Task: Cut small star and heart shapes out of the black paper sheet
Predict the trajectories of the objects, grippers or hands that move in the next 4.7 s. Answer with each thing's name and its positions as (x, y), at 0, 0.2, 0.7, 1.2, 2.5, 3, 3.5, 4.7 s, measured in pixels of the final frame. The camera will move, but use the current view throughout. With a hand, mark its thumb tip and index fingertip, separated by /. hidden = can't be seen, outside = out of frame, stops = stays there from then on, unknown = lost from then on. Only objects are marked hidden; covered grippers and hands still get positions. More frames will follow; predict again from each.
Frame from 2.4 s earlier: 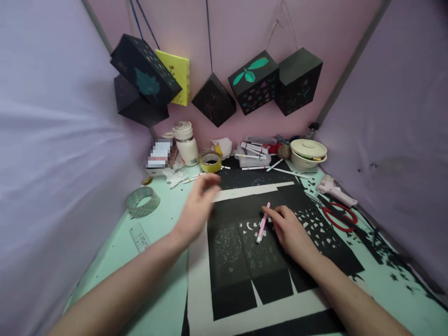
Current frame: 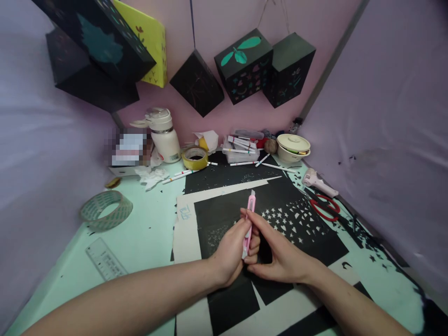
pink craft knife: (249, 225) (248, 225) (248, 226) (287, 210) (284, 217) (275, 218) (275, 227) (275, 225)
left hand: (251, 216)/(255, 232) (252, 218)/(252, 232) (253, 220)/(251, 232) (281, 265)/(286, 258) (276, 295)/(270, 279) (273, 285)/(271, 264) (270, 287)/(272, 265) (273, 285)/(273, 264)
right hand: (255, 263)/(247, 211) (253, 265)/(246, 213) (254, 267)/(247, 213) (293, 251)/(287, 191) (258, 216)/(257, 214) (253, 223)/(254, 224) (252, 230)/(252, 230) (252, 229)/(253, 232)

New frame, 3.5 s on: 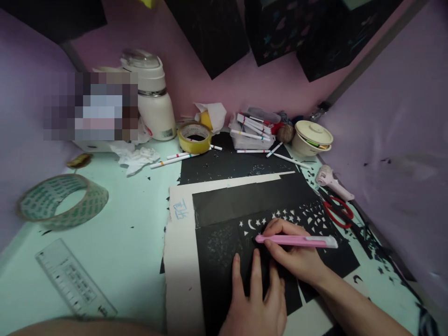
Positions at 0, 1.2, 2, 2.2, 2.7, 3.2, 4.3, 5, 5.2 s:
pink craft knife: (296, 241) (295, 238) (316, 234) (307, 248) (298, 252) (297, 254) (297, 269) (294, 274) (293, 277)
left hand: (280, 306)/(282, 279) (285, 305)/(283, 277) outside/(285, 278) outside/(284, 277) outside/(283, 273) (282, 334)/(261, 256) (259, 284)/(255, 249) (255, 284)/(250, 236) (254, 285)/(249, 236)
right hand: (265, 239)/(265, 240) (264, 237)/(266, 242) (279, 229)/(274, 227) (275, 237)/(273, 238) (268, 240)/(265, 243) (268, 242)/(264, 245) (267, 246)/(262, 250) (265, 247)/(262, 252) (266, 248)/(264, 255)

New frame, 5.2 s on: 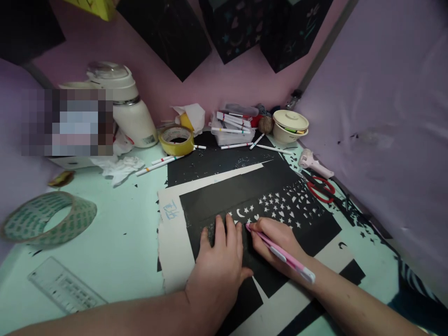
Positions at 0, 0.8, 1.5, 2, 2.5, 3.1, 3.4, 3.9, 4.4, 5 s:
pink craft knife: (280, 252) (285, 254) (282, 241) (280, 248) (282, 255) (279, 252) (277, 250) (280, 249) (264, 226) (256, 227)
right hand: (254, 231)/(253, 239) (257, 233)/(260, 245) (255, 230)/(253, 235) (253, 231)/(251, 236) (255, 234)/(263, 249) (252, 234)/(250, 239) (251, 233)/(248, 236) (253, 232)/(251, 237) (258, 219)/(253, 192) (255, 230)/(257, 197)

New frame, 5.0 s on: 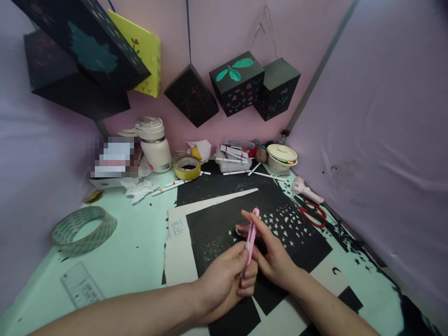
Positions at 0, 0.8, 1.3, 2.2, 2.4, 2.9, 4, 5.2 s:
pink craft knife: (250, 242) (287, 236) (277, 247) (276, 252) (277, 252) (271, 218) (269, 226) (269, 229)
left hand: (253, 247)/(255, 258) outside/(274, 296) (270, 335)/(258, 269) outside/(257, 270) (271, 335)/(257, 269) stops
right hand: (250, 246)/(250, 215) (264, 231)/(255, 230) (253, 239)/(251, 244) (251, 245)/(249, 248) (251, 242)/(250, 247) (252, 225)/(258, 232) (250, 236)/(252, 239) (251, 237)/(253, 242)

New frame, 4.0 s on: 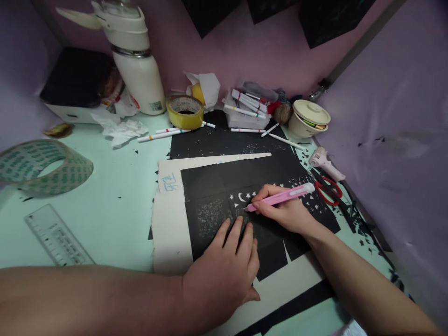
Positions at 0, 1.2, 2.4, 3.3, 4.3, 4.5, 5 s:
pink craft knife: (280, 197) (279, 200) (280, 201) (279, 200) (287, 208) (283, 212) (282, 224)
right hand: (254, 204)/(255, 208) (255, 206)/(257, 212) (255, 205)/(257, 212) (253, 206)/(253, 209) (254, 204)/(261, 216) (253, 205)/(251, 210) (251, 210)/(252, 217)

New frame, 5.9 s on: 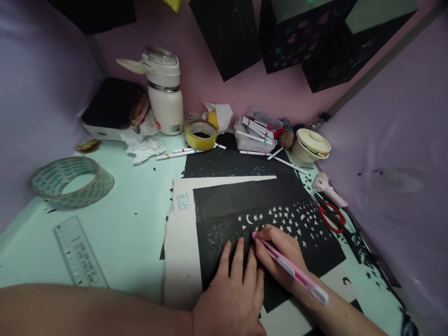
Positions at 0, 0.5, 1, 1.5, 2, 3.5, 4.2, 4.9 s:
pink craft knife: (289, 267) (290, 272) (294, 278) (290, 273) (291, 275) (296, 255) (295, 263) (295, 256)
left hand: (275, 326)/(261, 262) (258, 285)/(251, 246) (256, 284)/(250, 246) (255, 286)/(251, 246) (254, 289)/(251, 245) stops
right hand: (259, 241)/(257, 247) (258, 241)/(256, 249) (261, 244)/(263, 257) (259, 242)/(260, 251) (259, 241)/(263, 255) (265, 237)/(266, 245) (263, 242)/(268, 253) (263, 239)/(264, 246)

